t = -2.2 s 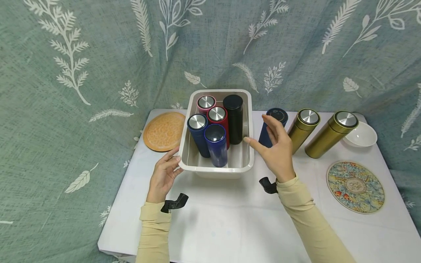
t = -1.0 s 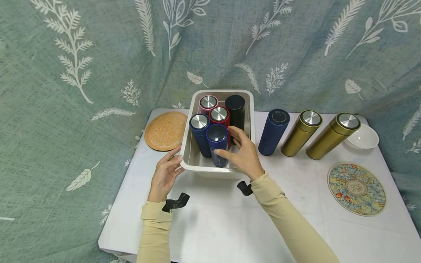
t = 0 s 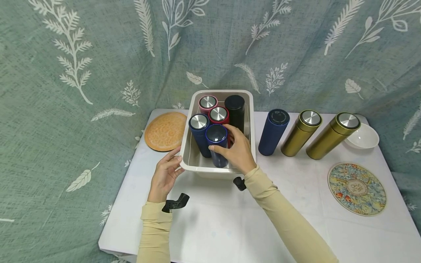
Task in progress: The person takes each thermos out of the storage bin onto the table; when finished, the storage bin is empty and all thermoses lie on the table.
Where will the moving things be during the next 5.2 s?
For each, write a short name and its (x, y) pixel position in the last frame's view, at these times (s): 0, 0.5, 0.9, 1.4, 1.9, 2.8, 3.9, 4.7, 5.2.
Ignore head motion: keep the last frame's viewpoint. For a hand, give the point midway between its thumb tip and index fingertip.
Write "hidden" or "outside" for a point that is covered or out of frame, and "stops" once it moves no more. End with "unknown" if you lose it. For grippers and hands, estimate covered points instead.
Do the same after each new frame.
glossy royal blue thermos: (218, 144) (218, 144) (219, 146) (220, 147) (221, 149) (226, 144) (258, 129) (287, 133) (284, 143)
right hand: (209, 136) (209, 137) (209, 138) (209, 141) (208, 142) (216, 135) (255, 118) (293, 120) (283, 129)

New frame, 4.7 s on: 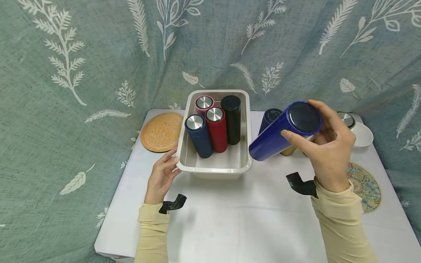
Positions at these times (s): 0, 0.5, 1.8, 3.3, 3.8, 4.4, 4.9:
glossy royal blue thermos: (283, 132) (280, 142) (270, 152) stops
right hand: (288, 120) (279, 129) (265, 141) (269, 114) (263, 115) (260, 115) (259, 105)

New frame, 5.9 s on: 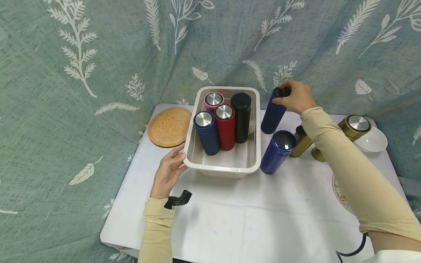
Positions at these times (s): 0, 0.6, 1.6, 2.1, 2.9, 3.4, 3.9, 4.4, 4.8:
gold thermos: (304, 139) (304, 139) (307, 130) (304, 116) (304, 113) (307, 111) stops
gold thermos: (351, 129) (351, 129) (351, 129) (351, 129) (351, 129) (351, 129) (351, 129) (338, 137) (333, 124)
right hand: (268, 93) (291, 106) (298, 117) (297, 105) (297, 95) (306, 97) (327, 116) (336, 123) (334, 110)

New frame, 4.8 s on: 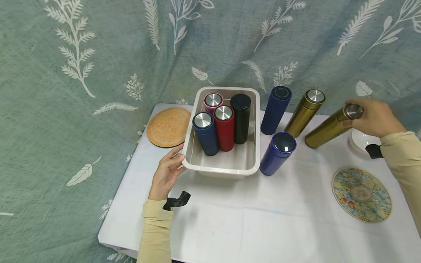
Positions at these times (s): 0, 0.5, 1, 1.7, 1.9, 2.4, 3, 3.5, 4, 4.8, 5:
glossy royal blue thermos: (278, 153) (278, 153) (278, 153) (278, 153) (278, 153) (277, 153) (277, 145) (276, 139) stops
gold thermos: (333, 126) (333, 117) stops
right hand: (335, 112) (335, 102) (333, 100) (331, 96) (328, 95) (275, 141) (270, 136) (269, 127) (265, 124) (208, 126) (198, 124)

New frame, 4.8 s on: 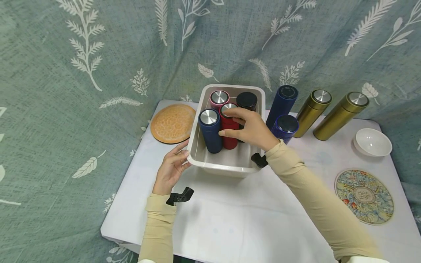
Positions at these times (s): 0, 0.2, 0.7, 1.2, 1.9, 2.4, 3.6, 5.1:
navy thermos with silver lid: (210, 131) (210, 131) (211, 131) (210, 132) (209, 133) (209, 134) (230, 127) (316, 147)
right hand: (215, 123) (205, 121) (197, 120) (196, 119) (197, 125) (196, 123) (219, 110) (324, 132)

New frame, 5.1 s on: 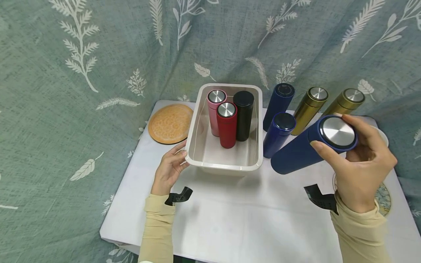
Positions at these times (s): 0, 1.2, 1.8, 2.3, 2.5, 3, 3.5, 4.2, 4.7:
navy thermos with silver lid: (312, 145) (309, 138) (310, 137) (312, 137) (310, 137) (308, 136) (299, 144) stops
right hand: (320, 129) (308, 123) (307, 122) (309, 122) (308, 121) (310, 121) (310, 117) (282, 111) (259, 106)

